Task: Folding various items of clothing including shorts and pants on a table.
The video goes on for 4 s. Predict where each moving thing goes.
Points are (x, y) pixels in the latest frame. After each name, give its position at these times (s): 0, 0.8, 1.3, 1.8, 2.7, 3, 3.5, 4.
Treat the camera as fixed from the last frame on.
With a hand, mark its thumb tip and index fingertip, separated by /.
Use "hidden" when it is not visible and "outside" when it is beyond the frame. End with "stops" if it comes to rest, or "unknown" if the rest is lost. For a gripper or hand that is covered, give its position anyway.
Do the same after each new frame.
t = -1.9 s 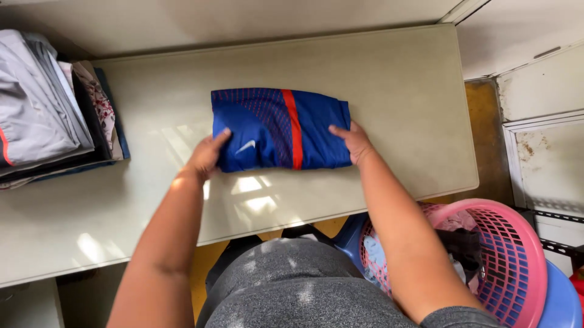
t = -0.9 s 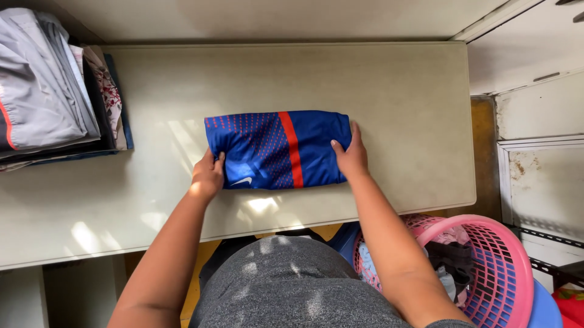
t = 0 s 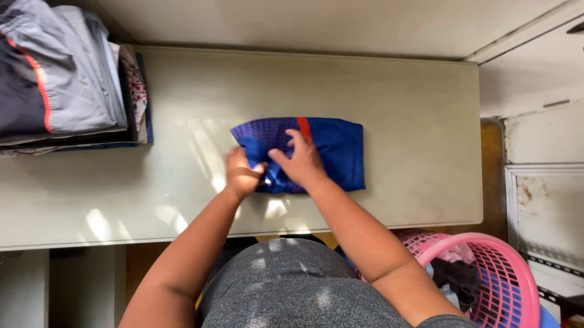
blue shorts with red stripe: (299, 155) (238, 167) (248, 169) (246, 173) (24, 162) (26, 42) (45, 58) (45, 58)
left hand: (268, 164)/(257, 150) (174, 154)/(168, 142) (246, 174)/(235, 144) (202, 178)/(175, 174) outside outside outside outside
right hand: (273, 155)/(290, 130) (293, 154)/(290, 145) (278, 170)/(291, 142) (278, 176)/(314, 146) (59, 169)/outside (15, 64)/outside outside (142, 166)/(127, 131)

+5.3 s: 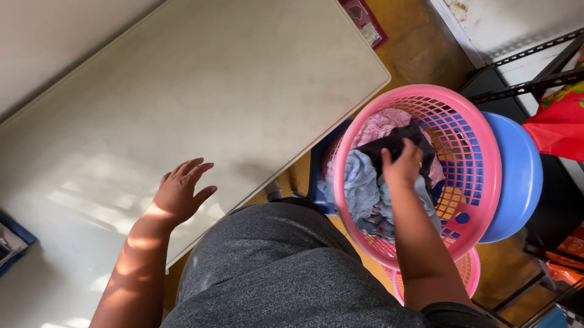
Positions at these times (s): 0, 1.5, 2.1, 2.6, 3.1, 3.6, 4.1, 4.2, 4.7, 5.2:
dark grey shorts: (394, 148) (6, 284) (186, 127) (191, 150) outside (123, 293) outside outside (78, 125) outside
left hand: (214, 189)/(210, 164) (135, 191)/(87, 161) (179, 184)/(159, 180) (149, 158)/(152, 155) outside outside outside outside (53, 142)/(36, 138) outside
right hand: (383, 150)/(401, 142) (190, 64)/(189, 60) (238, 188)/(227, 169) (194, 224)/(195, 195) (199, 217)/(194, 209) (200, 185)/(203, 173) unknown

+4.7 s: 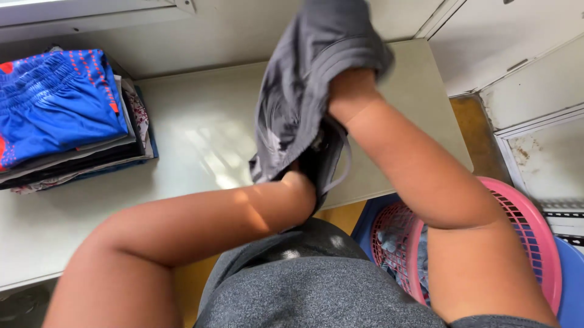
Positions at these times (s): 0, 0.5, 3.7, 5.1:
dark grey shorts: (306, 96) (299, 80) (248, 51) (288, 141)
left hand: (255, 104)/(237, 100) (244, 99)/(240, 57) (178, 111)/(193, 117) (304, 137)/(303, 117)
right hand: (318, 67)/(324, 40) (363, 80)/(356, 58) (351, 27)/(354, 19) (307, 134)/(310, 114)

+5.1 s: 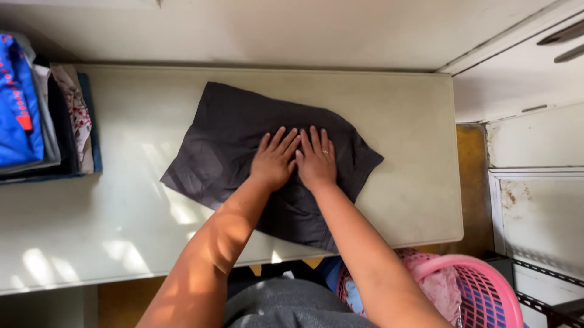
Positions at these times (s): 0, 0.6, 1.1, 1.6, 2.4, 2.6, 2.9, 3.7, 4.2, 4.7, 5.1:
dark grey shorts: (272, 164) (272, 164) (272, 164) (272, 164) (268, 156) (270, 153) (256, 180) (231, 94) (253, 205) (251, 183) (251, 193)
left hand: (292, 157)/(295, 133) (291, 139)/(288, 113) (280, 171)/(270, 143) (216, 194)/(191, 194) (276, 205)/(275, 213) (263, 194)/(265, 199) (202, 205)/(203, 201) (149, 124)/(157, 122) (209, 221)/(195, 213) (205, 165)/(198, 161) (196, 209)/(196, 196)
right hand: (296, 152)/(304, 129) (297, 134)/(304, 115) (274, 145)/(271, 121) (280, 111)/(286, 84) (273, 114)/(291, 92) (276, 113)/(297, 100) (294, 163)/(312, 157) (339, 119)/(342, 96) (302, 213)/(316, 198) (300, 183)/(303, 174) (301, 210)/(311, 193)

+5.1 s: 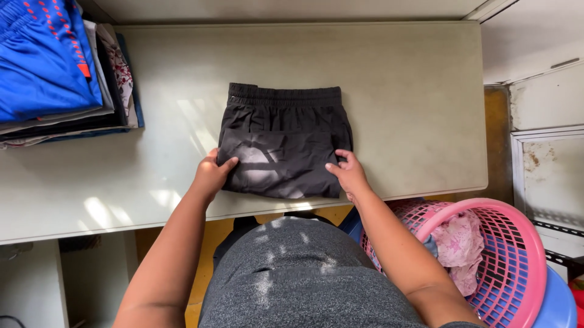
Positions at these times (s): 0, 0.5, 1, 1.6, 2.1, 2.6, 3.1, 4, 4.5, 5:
dark grey shorts: (285, 143) (284, 149) (286, 130) (286, 120) (286, 112) (286, 112) (286, 112) (267, 152) (264, 143) (264, 147)
left hand: (235, 159)/(233, 151) (230, 206)/(232, 185) (237, 111)/(233, 110) (237, 99)/(221, 86) (287, 145)/(288, 114) (288, 121)/(288, 97) (277, 117)/(274, 90) (219, 147)/(228, 141) (204, 140)/(179, 127) (249, 147)/(236, 121)
right hand: (328, 166)/(336, 151) (336, 215)/(334, 199) (339, 125)/(343, 124) (336, 111)/(346, 114) (295, 130)/(304, 105) (291, 121)/(300, 96) (295, 125)/(303, 99) (251, 153)/(252, 152) (334, 134)/(349, 118) (286, 156)/(292, 126)

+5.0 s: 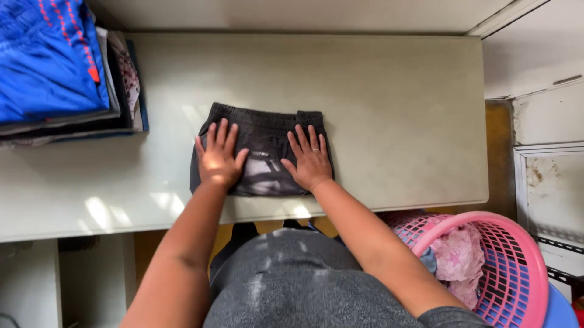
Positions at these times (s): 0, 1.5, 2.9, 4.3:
dark grey shorts: (263, 152) (146, 172) outside hidden
left hand: (248, 151)/(236, 125) (109, 214)/(80, 169) outside unknown
right hand: (284, 162)/(291, 132) (209, 175)/(184, 150) outside (430, 249)/(453, 248)

